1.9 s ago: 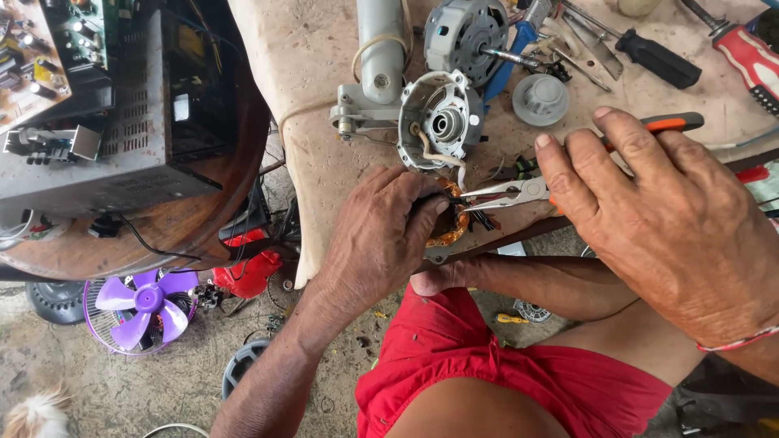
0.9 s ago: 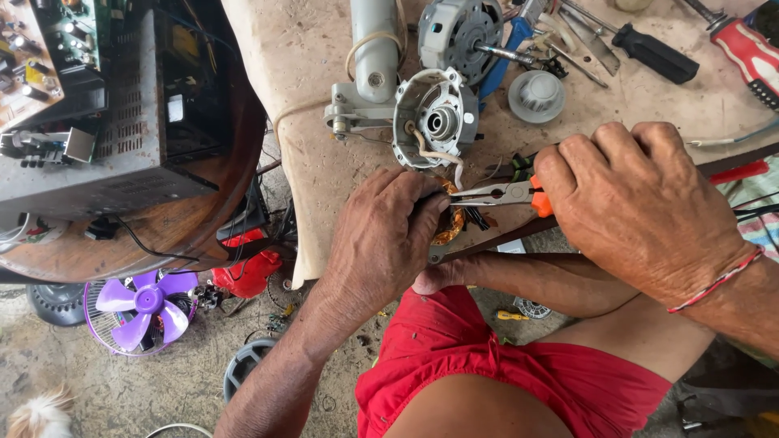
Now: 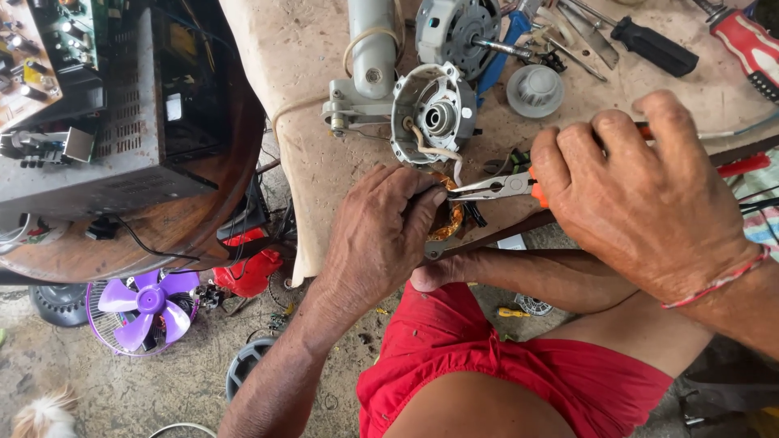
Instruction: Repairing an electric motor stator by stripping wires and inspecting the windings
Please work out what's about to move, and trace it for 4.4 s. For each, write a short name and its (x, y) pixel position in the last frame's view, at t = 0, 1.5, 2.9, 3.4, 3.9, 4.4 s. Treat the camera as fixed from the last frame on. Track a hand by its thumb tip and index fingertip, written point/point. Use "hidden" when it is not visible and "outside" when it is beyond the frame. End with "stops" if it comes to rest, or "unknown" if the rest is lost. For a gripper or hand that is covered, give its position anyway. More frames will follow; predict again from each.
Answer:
orange-handled long-nose pliers: (533, 185) (526, 165) (622, 93) stops
left hand: (440, 193)/(427, 202) (435, 193)/(417, 208) (456, 206)/(452, 186) (436, 200)/(434, 188) (438, 193)/(432, 199) (383, 202)/(400, 182)
right hand: (547, 134)/(570, 147) (555, 126)/(535, 87) (583, 125)/(645, 68) (466, 206)/(471, 180) (473, 195)/(478, 199) (480, 199)/(485, 199)

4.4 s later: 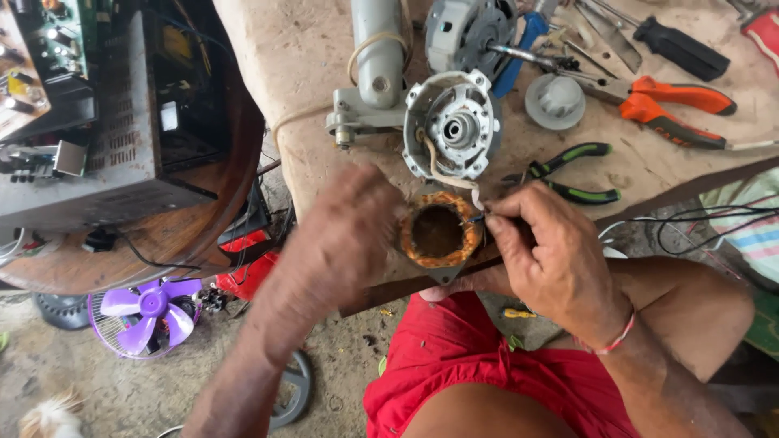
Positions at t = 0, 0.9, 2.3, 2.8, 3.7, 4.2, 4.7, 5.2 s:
copper-wound motor stator: (439, 230) (472, 264) (444, 246) (445, 242) (443, 236) (447, 238) (444, 238) (439, 245)
left hand: (389, 222)/(407, 201) (498, 232)/(507, 202) (454, 219)/(464, 204) (444, 230)/(457, 216) (447, 249)/(450, 247) (449, 237)/(455, 218) (451, 217)/(458, 189) (435, 207)/(447, 197)
right hand: (493, 219)/(498, 219) (538, 236)/(540, 173) (520, 243)/(509, 223) (523, 240)/(511, 225) (522, 235)/(507, 217) (522, 236)/(510, 216) (513, 238)/(503, 215) (491, 249)/(479, 216)

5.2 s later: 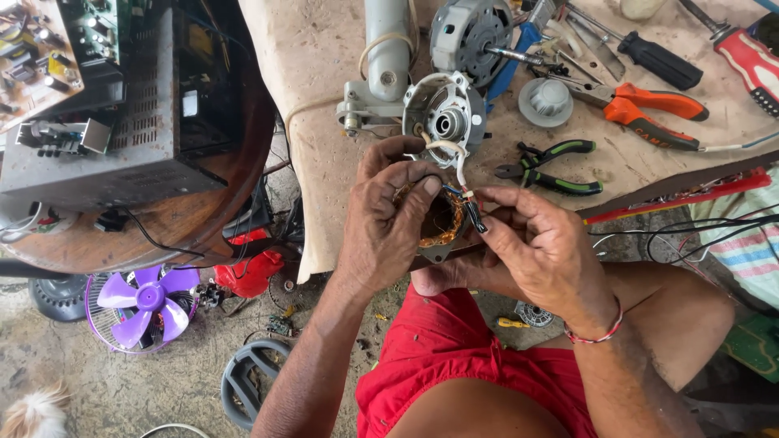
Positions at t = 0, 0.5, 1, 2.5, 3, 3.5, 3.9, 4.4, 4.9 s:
piece of white lacing string: hidden (526, 156) (528, 151) (520, 184) hidden hidden hidden hidden (507, 171)
left hand: (433, 179)/(445, 174) (435, 181)/(452, 184) (433, 181)/(450, 182) (435, 176)/(444, 177) (437, 183)/(449, 175) (445, 182)/(448, 175) (439, 186)/(440, 176) (440, 189)/(448, 181) (475, 211)/(455, 196)
right hand: (482, 225)/(474, 198) (485, 212)/(484, 178) (489, 206)/(498, 180) (522, 132)/(514, 116) (484, 185)/(475, 178) (511, 188)/(506, 178) (480, 233)/(488, 196) (518, 210)/(506, 198) (507, 223)/(512, 205)

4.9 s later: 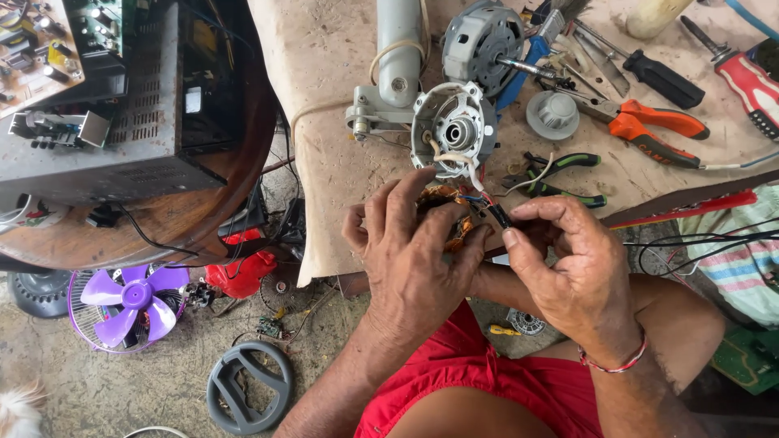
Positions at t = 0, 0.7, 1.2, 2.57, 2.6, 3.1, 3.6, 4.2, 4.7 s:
copper-wound motor stator: (450, 217) (464, 225) (446, 216) (436, 215) (436, 215) (439, 218) (441, 227) stops
piece of white lacing string: (533, 179) (533, 179) (533, 179) (437, 245) (439, 245) (436, 244) (424, 237) (410, 237) (405, 236)
left hand: (483, 222)/(463, 206) (466, 229)/(464, 202) (460, 244)/(461, 210) (456, 260)/(462, 236) (457, 259)/(463, 236) (455, 241)/(448, 219) (430, 227)/(422, 192) (425, 233)/(422, 200) (425, 227)/(414, 200)
right hand: (512, 234)/(518, 217) (488, 245)/(498, 233) (481, 263)/(502, 260) (468, 248)/(490, 238) (467, 250)/(489, 237) (451, 264)/(482, 231) (474, 200)/(465, 192) (462, 199)/(452, 183) (463, 203)/(454, 194)

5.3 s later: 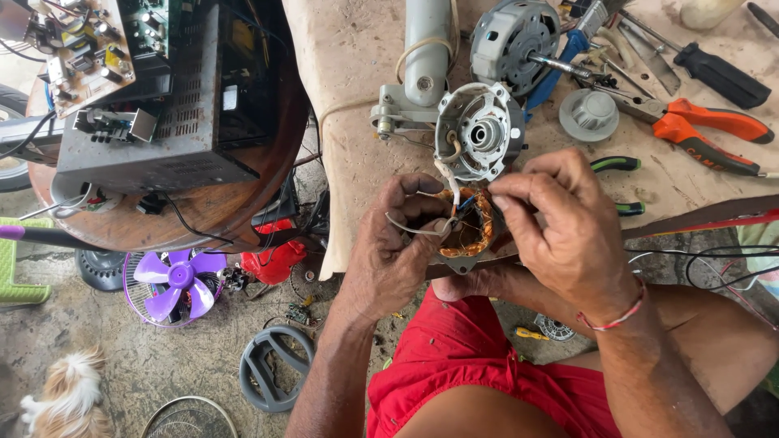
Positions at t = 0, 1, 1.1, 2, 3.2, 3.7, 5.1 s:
copper-wound motor stator: (463, 226) (459, 224) (459, 224) (460, 223) (466, 224) (466, 225) (513, 232)
piece of white lacing string: (414, 230) (423, 231) (423, 224) (504, 224) (518, 200) (467, 257) hidden
left hand: (445, 224)/(442, 192) (457, 221)/(446, 193) (456, 217)/(450, 192) (450, 214)/(440, 187) (452, 223)/(453, 198) (453, 223)/(459, 206) (516, 215)/(526, 167)
right hand: (501, 196)/(498, 186) (481, 206)/(481, 212) (484, 203)/(485, 211) (500, 211)/(512, 213) (505, 215)/(510, 192) (492, 239)/(515, 202) (524, 218)/(521, 200)

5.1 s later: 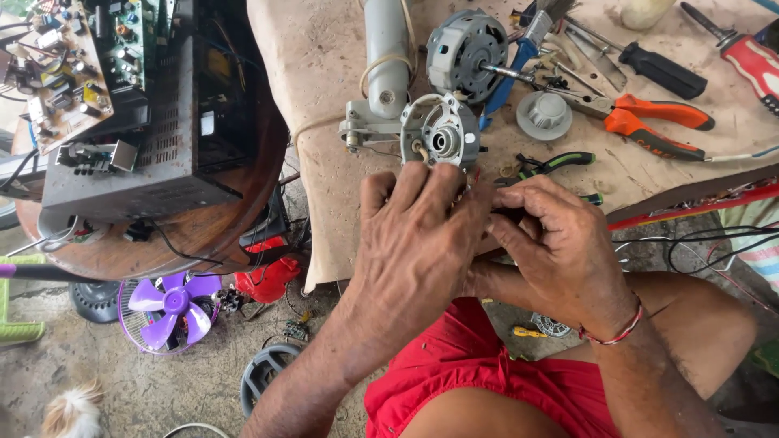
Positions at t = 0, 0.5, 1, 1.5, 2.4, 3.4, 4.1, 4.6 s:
copper-wound motor stator: (477, 237) (480, 232) (474, 229) (475, 231) (474, 230) (450, 235) (450, 220) (467, 231)
piece of white lacing string: hidden hidden hidden hidden hidden hidden (497, 219) (511, 248)
small black insulating sleeve: hidden (489, 208) (487, 198) (490, 206) (535, 173) (537, 158) stops
left hand: (477, 220)/(482, 175) (484, 228)/(476, 182) (482, 222)/(467, 200) (473, 216)/(479, 194) (489, 235)/(467, 198) (428, 217)/(439, 165) (465, 224)/(463, 178) (458, 211)/(469, 199)
right hand: (487, 222)/(485, 206) (491, 220)/(489, 211) (503, 206)/(493, 186) (502, 202)/(520, 239) (546, 187)/(550, 166) (461, 250)/(465, 241) (512, 241)/(532, 226) (523, 270)/(547, 263)

